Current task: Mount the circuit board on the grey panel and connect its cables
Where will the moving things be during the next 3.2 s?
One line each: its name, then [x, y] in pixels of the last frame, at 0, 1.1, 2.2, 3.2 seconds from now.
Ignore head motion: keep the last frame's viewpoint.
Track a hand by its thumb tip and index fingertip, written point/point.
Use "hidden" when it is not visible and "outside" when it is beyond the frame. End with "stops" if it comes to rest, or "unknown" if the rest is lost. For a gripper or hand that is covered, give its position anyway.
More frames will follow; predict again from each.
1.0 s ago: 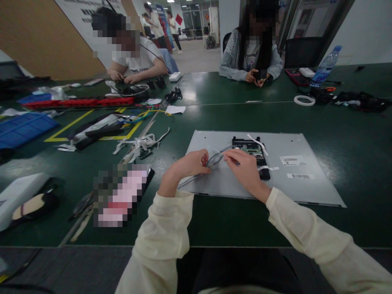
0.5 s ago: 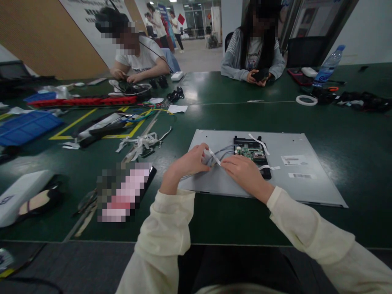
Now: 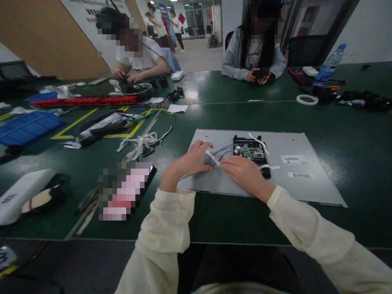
grey metal panel: [263, 167] [263, 167] [265, 167] [320, 162]
circuit board in black bracket with cables: [250, 152] [250, 152] [250, 152] [309, 141]
white tape strip: [213, 158] [214, 162] [211, 158] [273, 127]
left hand: [211, 169]/[215, 149] [215, 160]/[216, 157] [206, 145]/[206, 144] [212, 151]/[212, 151]
right hand: [225, 170]/[220, 167] [223, 180]/[219, 175] [220, 197]/[208, 180] [261, 142]/[263, 132]

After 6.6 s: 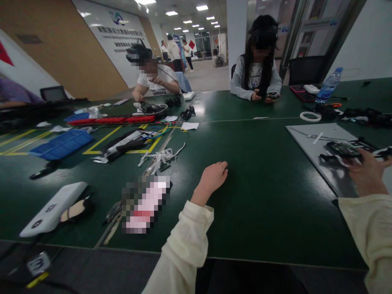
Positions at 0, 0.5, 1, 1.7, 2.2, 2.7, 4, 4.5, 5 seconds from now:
circuit board in black bracket with cables: hidden [345, 142] [323, 149] [282, 163] [276, 171] [276, 173] [274, 174] [279, 168] [281, 165]
white tape strip: [318, 138] [318, 138] [290, 155] [243, 183] [242, 174] [245, 173] [245, 169] [244, 170] [250, 164]
left hand: [227, 170]/[227, 171] [228, 170]/[228, 169] [228, 169]/[228, 168] [227, 153]/[234, 155] [239, 164]/[244, 169] [240, 180]/[243, 164] [242, 171]/[242, 170] [243, 171]/[245, 172] [243, 177]/[244, 173]

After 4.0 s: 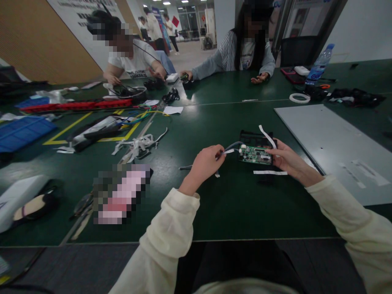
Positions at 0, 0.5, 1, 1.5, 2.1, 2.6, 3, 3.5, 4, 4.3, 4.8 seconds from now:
circuit board in black bracket with cables: [256, 153] [262, 146] [264, 143] [273, 135] [265, 149] [259, 152] stops
white tape strip: [228, 152] [227, 152] [232, 147] [229, 163] [227, 186] [228, 139] [239, 146] [243, 131] [235, 140] [229, 144] [229, 143]
left hand: [225, 155]/[225, 154] [225, 153]/[228, 156] [225, 161]/[227, 156] [220, 172]/[224, 165] [209, 194]/[213, 186] [228, 151]/[230, 154] [239, 157]/[239, 160] [233, 145]/[234, 148] [227, 153]/[231, 146] [225, 150]/[229, 147] [224, 150]/[228, 147]
right hand: [266, 151]/[267, 143] [272, 145]/[272, 135] [275, 142]/[274, 133] [281, 138]/[281, 131] [274, 146]/[279, 138] [280, 138]/[281, 134] [242, 142]/[239, 140] [245, 124]/[243, 125] [235, 136]/[233, 135] [230, 142]/[228, 140] [230, 145]/[228, 141]

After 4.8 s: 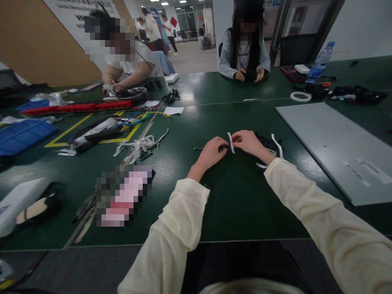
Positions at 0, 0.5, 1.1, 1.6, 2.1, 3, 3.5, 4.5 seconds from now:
circuit board in black bracket with cables: [263, 148] [263, 148] [263, 148] [263, 148] [271, 146] [273, 135] [270, 98] [207, 148]
left hand: [226, 149]/[230, 147] [226, 150]/[234, 145] [231, 153]/[238, 144] [230, 148]/[236, 137] [260, 155]/[274, 132] [270, 147]/[270, 123] [266, 108]/[263, 86] [210, 157]/[201, 126]
right hand: [232, 144]/[230, 141] [233, 143]/[231, 139] [270, 133]/[266, 123] [310, 140]/[310, 136] [310, 138]/[310, 131] [307, 137]/[310, 130] [307, 138]/[309, 129] [297, 144]/[300, 134]

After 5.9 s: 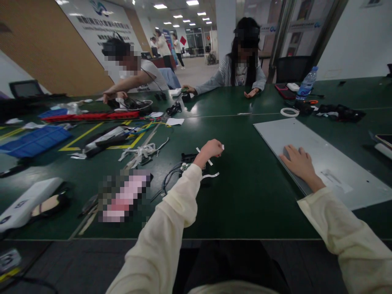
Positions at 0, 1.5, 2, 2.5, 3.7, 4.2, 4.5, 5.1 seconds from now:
grey metal panel: [318, 162] [318, 162] [300, 161] [270, 168] [246, 180] [236, 177] [235, 177] [233, 175]
circuit board in black bracket with cables: [192, 166] [192, 166] [190, 163] [188, 162] [212, 166] [233, 168] stops
white tape strip: [222, 148] [162, 148] [153, 143] [151, 143] [174, 136] [207, 141] stops
left hand: [221, 152]/[223, 154] [182, 155]/[183, 152] [178, 148]/[178, 147] [177, 147]/[177, 145] [200, 145]/[201, 144] [223, 151]/[224, 150] stops
right hand: [282, 156]/[286, 147] [280, 160]/[284, 149] [272, 165]/[273, 153] [255, 190]/[248, 167] [272, 167]/[268, 154] [271, 166]/[267, 153] stops

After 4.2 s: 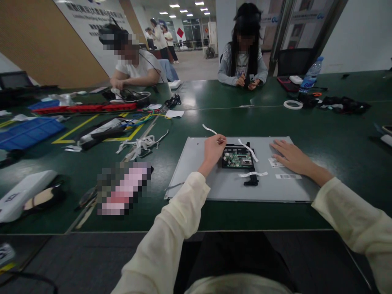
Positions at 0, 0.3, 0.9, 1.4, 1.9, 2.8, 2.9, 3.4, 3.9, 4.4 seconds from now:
white tape strip: [209, 129] [210, 130] [211, 130] [211, 130] [225, 123] [236, 137] [235, 136] [237, 136] [235, 135] [229, 127]
left hand: [225, 141]/[227, 141] [225, 141]/[227, 141] [226, 141]/[229, 140] [226, 141]/[228, 140] [238, 143]/[239, 134] [244, 151]/[245, 142] [244, 151]/[245, 142] [244, 151]/[245, 142] [242, 149]/[244, 141] [243, 143]/[243, 132]
right hand: [275, 157]/[271, 145] [274, 156]/[269, 144] [274, 155]/[269, 143] [274, 156]/[270, 143] [274, 155]/[270, 143] [262, 163]/[254, 147] [260, 167]/[252, 149] [261, 168]/[254, 150] [263, 169]/[254, 160] [266, 167]/[258, 165]

